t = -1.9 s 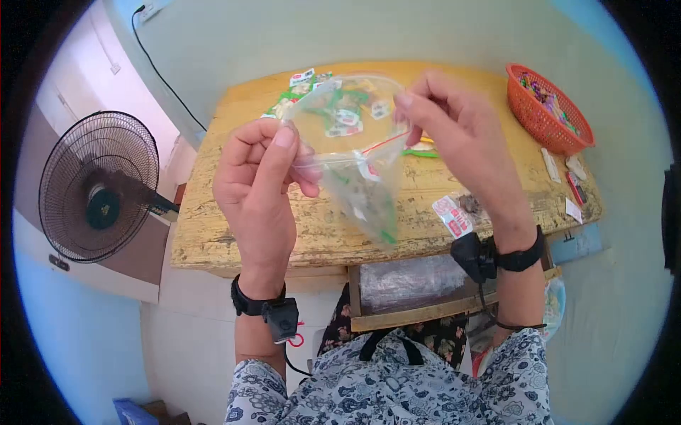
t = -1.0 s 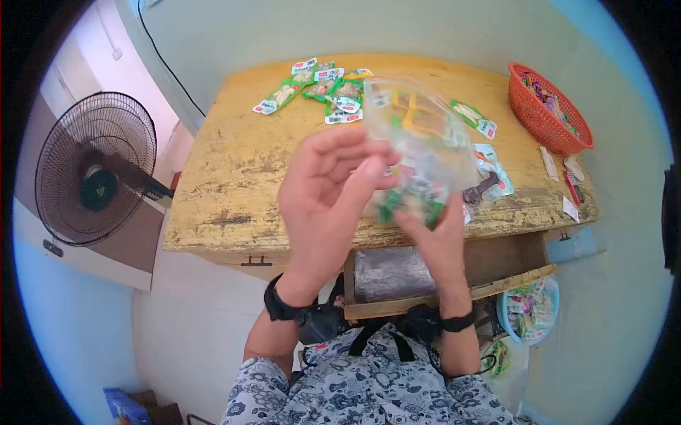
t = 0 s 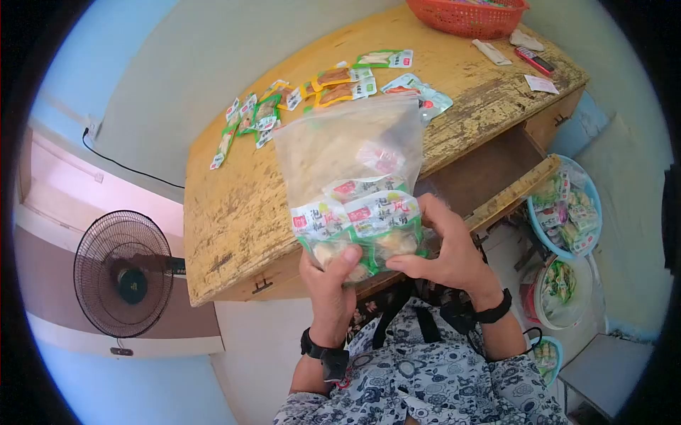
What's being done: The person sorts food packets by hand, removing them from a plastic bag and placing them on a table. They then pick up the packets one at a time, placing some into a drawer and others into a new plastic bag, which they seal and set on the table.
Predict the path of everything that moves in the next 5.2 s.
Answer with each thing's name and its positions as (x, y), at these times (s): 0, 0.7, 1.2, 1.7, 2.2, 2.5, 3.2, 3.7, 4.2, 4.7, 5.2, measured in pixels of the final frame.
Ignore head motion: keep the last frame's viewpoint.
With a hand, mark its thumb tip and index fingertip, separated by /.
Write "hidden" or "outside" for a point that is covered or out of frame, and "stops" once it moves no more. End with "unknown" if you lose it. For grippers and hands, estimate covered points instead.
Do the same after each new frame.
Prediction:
clear zip bag filled with green snack packets: (354, 191) (247, 134) (277, 141) (280, 146) (280, 146) (277, 145) (273, 149) (268, 154) (257, 151) (242, 162) (231, 170)
left hand: (358, 252)/(333, 221) (286, 200)/(259, 164) (285, 184)/(262, 151) (273, 173)/(267, 156) (261, 166)/(266, 154) (259, 168)/(267, 157) (247, 170)/(259, 155) (271, 187)/(263, 162) (268, 176)/(261, 156) (258, 182)/(249, 154) (212, 165)/(207, 143)
right hand: (391, 266)/(403, 220) (311, 194)/(299, 136) (305, 154)/(287, 128) (305, 124)/(305, 125) (311, 139)/(309, 128) (305, 145)/(300, 130) (286, 159)/(285, 141) (280, 160)/(278, 148) (237, 114)/(245, 93) (200, 137)/(205, 125) (199, 129)/(199, 122)

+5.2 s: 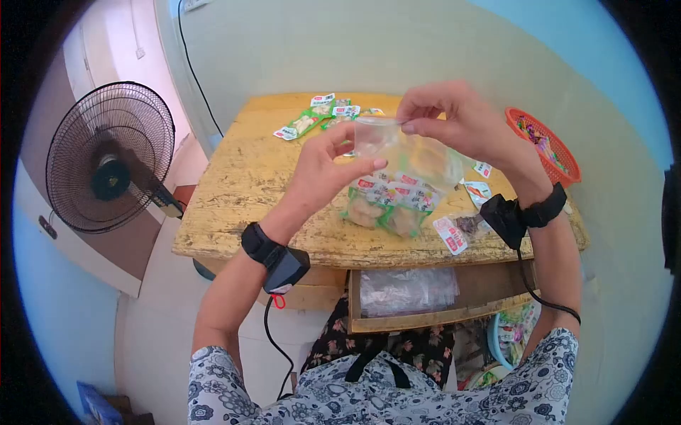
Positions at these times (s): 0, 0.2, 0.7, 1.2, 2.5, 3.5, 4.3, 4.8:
clear zip bag filled with green snack packets: (399, 178) (402, 176) (411, 167) (397, 132) (404, 125) (390, 120) stops
left hand: (383, 159)/(380, 134) (374, 133)/(377, 129) (372, 115)/(377, 117) (353, 85)/(359, 82) (415, 94)/(416, 82) (357, 83)/(349, 84) (340, 84)/(343, 84) (350, 90)/(350, 84)
right hand: (409, 127)/(408, 121) (418, 130)/(419, 122) (473, 145)/(472, 148) (451, 113)/(448, 115) (431, 97)/(432, 101) (437, 100)/(444, 103) (434, 91)/(437, 95) (433, 91)/(436, 97)

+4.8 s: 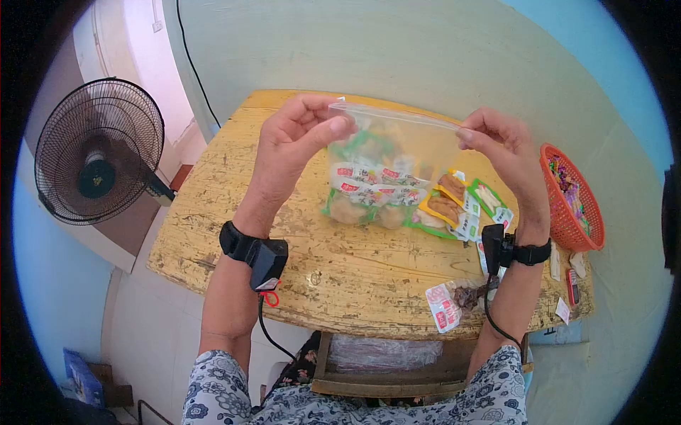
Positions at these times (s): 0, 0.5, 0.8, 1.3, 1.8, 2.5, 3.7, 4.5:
clear zip bag filled with green snack packets: (387, 168) (385, 173) (384, 172) (382, 176) (384, 174) (377, 187) (356, 207) (510, 241)
left hand: (340, 121)/(344, 109) (349, 136)/(361, 137) (343, 126)/(357, 125) (347, 125)/(358, 115) (338, 124)/(344, 115) (339, 142)/(344, 138) (342, 191)/(342, 198) (342, 188)/(341, 183)
right hand: (465, 133)/(467, 140) (456, 134)/(456, 136) (439, 130)/(435, 127) (416, 138)/(411, 130) (447, 142)/(443, 145) (417, 165)/(420, 174) (373, 206)/(378, 191) (551, 247)/(532, 244)

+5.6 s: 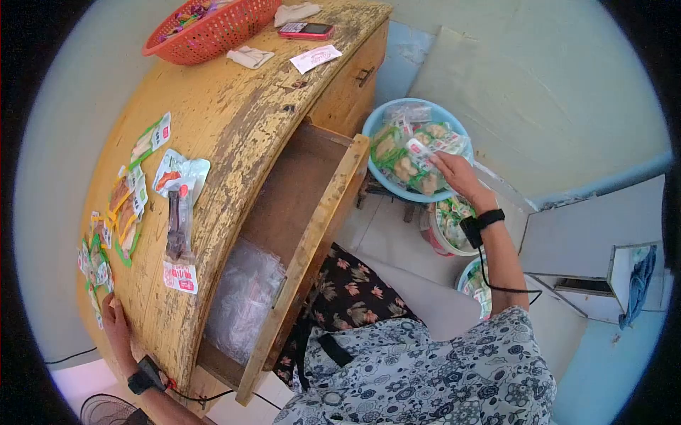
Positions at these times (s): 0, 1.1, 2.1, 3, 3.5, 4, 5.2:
second clear zip bag with red seal: hidden hidden hidden hidden (104, 317) (125, 325) (116, 309)
left hand: (115, 301)/(112, 293) (118, 296)/(116, 292) (121, 304)/(120, 303) (78, 327)/(77, 298) (97, 328)/(85, 299) (106, 328)/(102, 310) (126, 309)/(131, 311)
right hand: (434, 159)/(433, 158) (371, 199)/(362, 192) (266, 313)/(256, 315) unknown

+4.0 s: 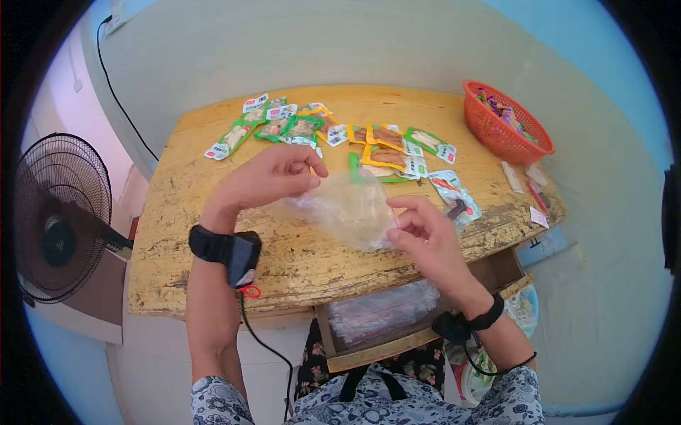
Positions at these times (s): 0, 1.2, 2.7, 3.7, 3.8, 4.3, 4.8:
second clear zip bag with red seal: (349, 210) (347, 191) (371, 186) (372, 194) (373, 188) (404, 187) (417, 196)
green-edged packet of pale food: (302, 130) (302, 130) (302, 130) (326, 124) (340, 105) (428, 192) (414, 212)
left hand: (320, 183)/(327, 170) (364, 205)/(345, 209) (361, 226)/(351, 226) (371, 227)/(360, 228) (370, 216)/(360, 218) (382, 204)/(361, 205) (398, 222)/(374, 228)
right hand: (392, 234)/(392, 203) (390, 239)/(384, 227) (389, 164)/(390, 168) (329, 119)/(330, 111) (340, 97)/(344, 92) (437, 193)/(453, 182) (424, 224)/(441, 215)

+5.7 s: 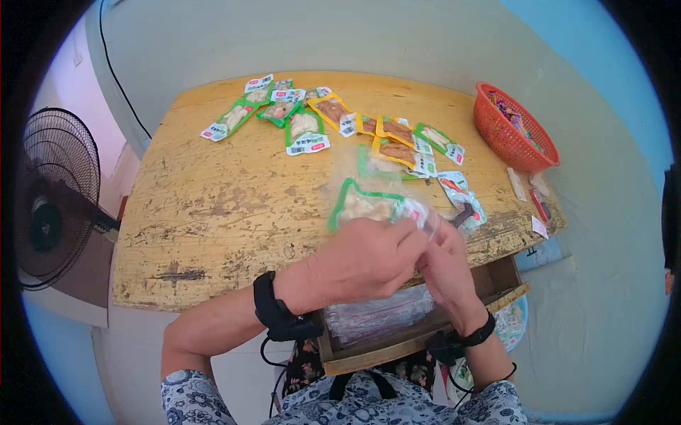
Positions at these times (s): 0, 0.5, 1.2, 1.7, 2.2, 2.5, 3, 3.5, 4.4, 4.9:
second clear zip bag with red seal: (378, 197) (374, 200) (380, 207) (363, 210) (371, 213) stops
green-edged packet of pale food: (378, 209) (368, 207) (364, 212) (341, 227) (341, 221) stops
green-edged packet of pale chunks: (281, 107) (281, 107) (281, 107) (281, 107) (281, 107) (281, 107) (283, 100) (279, 100) (448, 310) (438, 329)
left hand: (414, 256)/(407, 251) (421, 276)/(421, 264) (355, 181)/(335, 159) (349, 196)/(335, 199) (286, 135)/(274, 130) (271, 126)/(279, 99) (282, 117)/(280, 104) (267, 92)/(279, 96) (456, 338)/(444, 312) (435, 359)/(432, 333)
right hand: (412, 224)/(406, 209) (400, 225)/(405, 210) (414, 235)/(404, 212) (413, 239)/(387, 226) (448, 257)/(446, 236) (447, 297)/(447, 280) (438, 314)/(439, 305) (440, 320)/(443, 309) (459, 313)/(459, 300) (452, 330)/(450, 320)

